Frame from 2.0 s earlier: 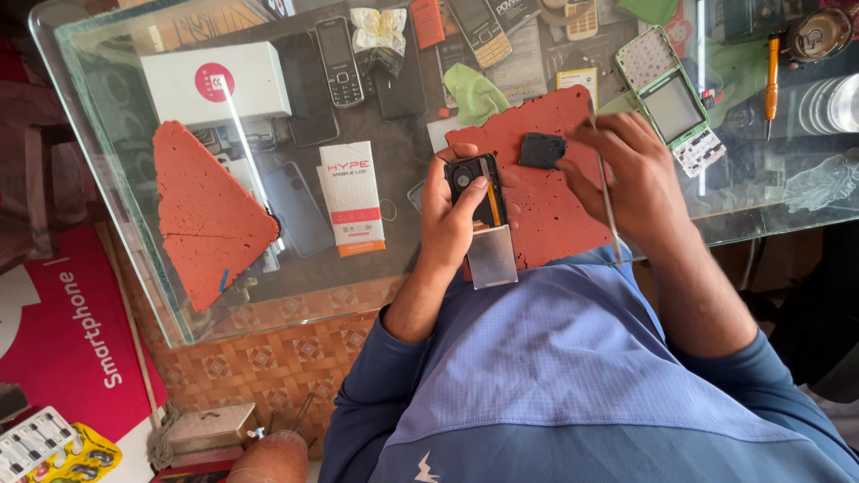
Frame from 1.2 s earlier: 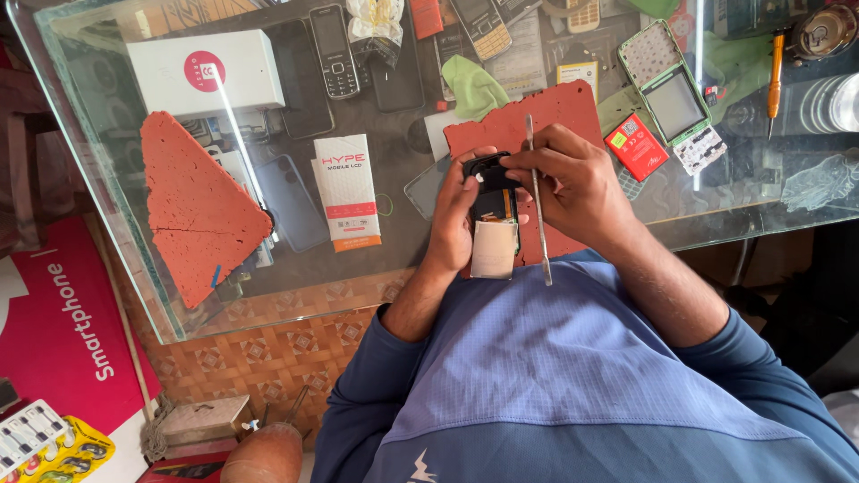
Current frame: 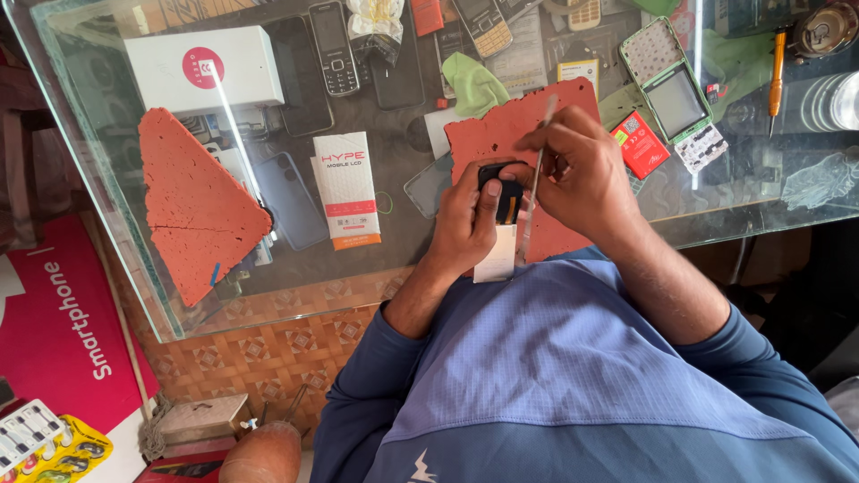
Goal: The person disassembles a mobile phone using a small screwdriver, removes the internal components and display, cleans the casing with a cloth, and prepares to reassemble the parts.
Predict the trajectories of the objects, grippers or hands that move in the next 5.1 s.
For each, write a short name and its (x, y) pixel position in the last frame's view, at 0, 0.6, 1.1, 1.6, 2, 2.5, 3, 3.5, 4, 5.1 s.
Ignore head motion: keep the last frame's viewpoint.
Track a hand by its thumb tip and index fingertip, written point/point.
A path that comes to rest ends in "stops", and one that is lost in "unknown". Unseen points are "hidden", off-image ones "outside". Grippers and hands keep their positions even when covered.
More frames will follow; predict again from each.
black keypad phone body with display: (498, 219) (498, 210) (498, 210) (505, 212) (505, 209) (505, 209) (501, 206) (500, 210) (493, 209) (493, 183)
small black plastic cover: (499, 177) (500, 172) (495, 167) (502, 167) (505, 164) (504, 167) (505, 165) (505, 170) (497, 167) (487, 127)
long metal tweezers: (537, 178) (567, 203) (575, 190) (596, 177) (586, 183) (578, 188) (591, 186) (595, 199) (591, 190) (603, 152)
left hand: (498, 181)/(508, 166) (505, 177)/(508, 172) (499, 171)/(507, 164) (509, 182)/(516, 158) (506, 187)/(511, 143) (509, 184)/(512, 145) (504, 162)/(514, 155) (500, 161)/(517, 153) (471, 154)/(508, 143) (431, 162)/(494, 125)
right hand: (509, 171)/(522, 150) (519, 180)/(528, 161) (520, 165)/(514, 162) (532, 168)/(522, 150) (523, 186)/(523, 158) (520, 185)/(523, 163) (527, 166)/(527, 167) (527, 164)/(525, 167) (532, 162)/(523, 155) (534, 250)/(527, 193)

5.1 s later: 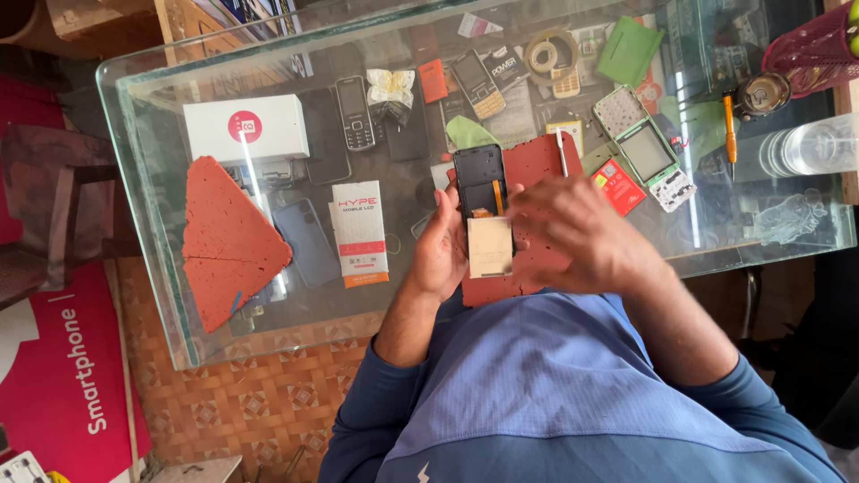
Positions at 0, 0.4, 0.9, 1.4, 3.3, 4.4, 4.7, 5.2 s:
black keypad phone body with display: (485, 212) (496, 214) (507, 222) (506, 219) (519, 212) (492, 184) (493, 185) (499, 211)
small black plastic cover: (478, 165) (502, 174) hidden hidden hidden hidden hidden hidden
clear plastic bottle: (813, 149) (813, 149) (813, 149) (813, 149) (798, 177) (571, 253) (574, 253) (813, 189)
left hand: (431, 193)/(484, 165) (449, 196)/(507, 184) (501, 215)/(514, 185) (505, 221)/(510, 184) (516, 242)/(524, 202) (498, 215)/(486, 178) (498, 218)/(489, 178) (506, 231)/(495, 200)
right hand: (523, 270)/(513, 218) (520, 218)/(518, 199) (526, 191)/(518, 170) (529, 199)/(521, 180) (815, 160)/outside (533, 241)/(513, 158) (535, 239)/(518, 156) (838, 159)/outside

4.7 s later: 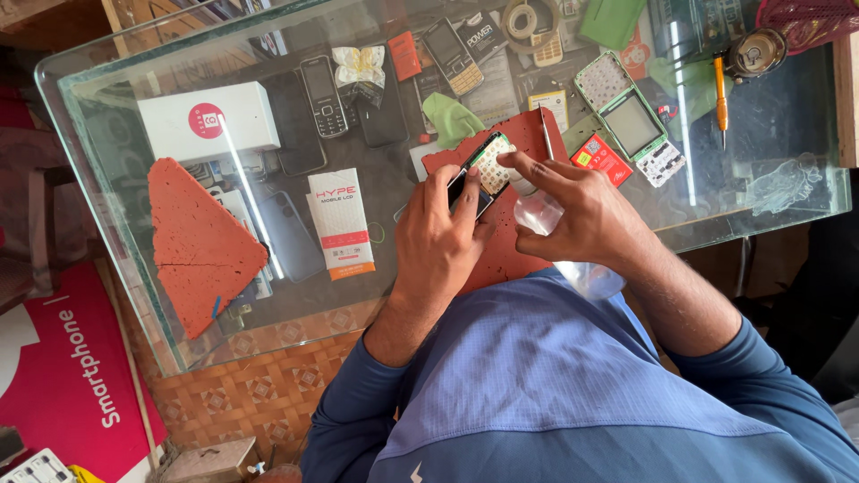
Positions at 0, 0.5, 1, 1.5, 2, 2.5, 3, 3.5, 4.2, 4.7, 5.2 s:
black keypad phone body with display: (478, 176) (487, 200) stops
clear plastic bottle: (566, 244) (820, 155) (849, 130) (804, 136) stops
teal toothbrush: hidden hidden hidden hidden hidden hidden (533, 204) (526, 183) (495, 195) (499, 205) (562, 171)
left hand: (485, 210)/(473, 170) (495, 221)/(482, 189) (499, 224)/(481, 191) (498, 221)/(480, 191) (500, 223)/(482, 191) (500, 225)/(482, 191) (499, 223)/(472, 183) (499, 220)/(473, 181) (497, 216)/(474, 177) (499, 216)/(475, 177) (500, 215)/(469, 173)
right hand: (525, 231)/(503, 145) (849, 122)/outside (773, 137)/outside (709, 112)/(725, 91) outside (815, 46)/(827, 37) (541, 215)/(531, 162) (545, 220)/(530, 170) (524, 225)/(503, 177) (530, 245)/(507, 196) (558, 189)/(563, 142)

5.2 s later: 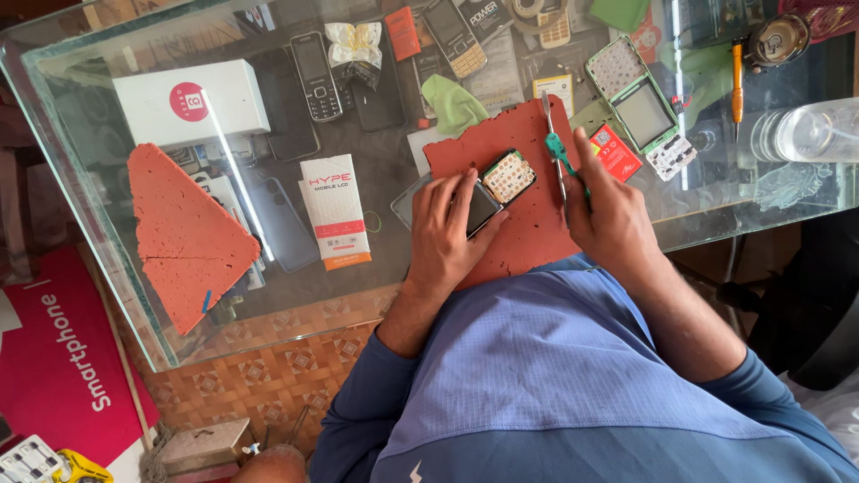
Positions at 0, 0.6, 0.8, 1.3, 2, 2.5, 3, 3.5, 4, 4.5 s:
black keypad phone body with display: (493, 192) (508, 251) (513, 254) (517, 261) (519, 260) (505, 247) (504, 256) (507, 261) (506, 254) (503, 251)
teal toothbrush: (569, 166) (556, 213) (566, 241) (585, 223) (579, 219) (560, 210) (549, 216) (543, 220) (544, 213) (549, 212)
left hand: (503, 210)/(472, 166) (485, 229)/(508, 223) (498, 245)/(511, 224) (512, 260)/(518, 238) (513, 259)/(522, 239) (479, 224)/(495, 237) (467, 223)/(505, 224) (473, 223)/(502, 228) (472, 227)/(502, 230) (512, 245)/(509, 224)
right hand: (564, 184)/(571, 135) (525, 233)/(538, 204) (530, 243)/(550, 227) (540, 251)/(552, 224) (540, 253)/(535, 234) (519, 237)/(536, 216) (516, 243)/(527, 229) (528, 242)/(520, 226) (527, 234)/(517, 228) (529, 230)/(537, 218)

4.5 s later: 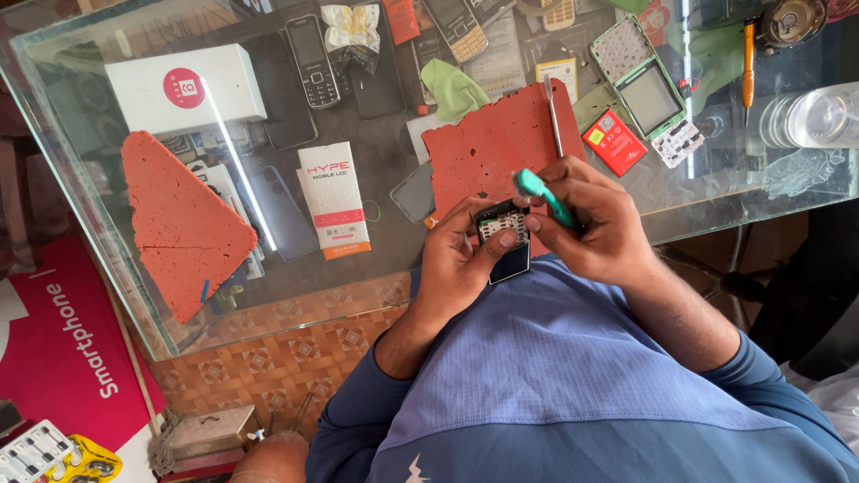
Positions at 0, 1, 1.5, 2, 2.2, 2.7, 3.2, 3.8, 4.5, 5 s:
black keypad phone body with display: (503, 241) (509, 240) (506, 240) (510, 241) (512, 238) (518, 251) (505, 235) (504, 231) (504, 228) (512, 227)
teal toothbrush: (550, 201) (560, 189) (558, 182) (557, 192) (559, 196) (577, 218) (566, 199) (561, 201) (541, 189) (570, 194)
left hand: (512, 236)/(510, 215) (516, 239)/(514, 225) (507, 238)/(506, 224) (516, 239)/(507, 222) (522, 246)/(514, 221) (516, 254)/(519, 230) (519, 241)/(511, 218) (516, 235)/(508, 210) (506, 227)/(504, 203) (512, 240)/(504, 211)
right hand: (530, 220)/(538, 208) (537, 217)/(540, 214) (545, 213)/(535, 195) (540, 213)/(530, 201) (547, 224)/(536, 211) (549, 248)/(540, 226) (532, 218)/(533, 204) (536, 205)/(535, 193) (521, 215)/(529, 189) (526, 227)/(532, 198)

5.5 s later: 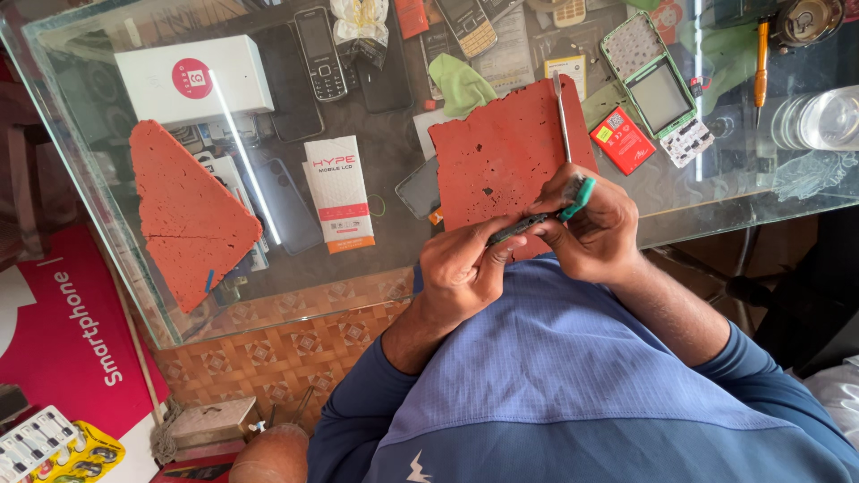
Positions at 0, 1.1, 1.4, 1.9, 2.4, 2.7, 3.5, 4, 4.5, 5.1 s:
black keypad phone body with display: (518, 228) (505, 232) (507, 231) (515, 239) (510, 220) (515, 217) (516, 218) (518, 219) (509, 220) (502, 213)
teal toothbrush: (577, 201) (551, 218) (558, 208) (565, 186) (547, 176) (557, 183) (568, 177) (567, 177) (564, 174) (548, 176)
left hand: (521, 235)/(515, 217) (505, 228)/(511, 213) (508, 226)/(513, 214) (499, 215)/(508, 205) (500, 215)/(505, 199) (507, 220)/(511, 202) (507, 224)/(508, 204) (510, 226)/(511, 204) (497, 212)/(501, 194) (499, 203)/(499, 191)
right hand: (528, 223)/(537, 209) (552, 212)/(551, 198) (555, 218)/(556, 195) (547, 214)/(553, 194) (539, 206)/(539, 185) (542, 214)/(543, 193) (539, 221)/(539, 197) (539, 221)/(544, 198) (532, 208)/(530, 182) (519, 212)/(525, 187)

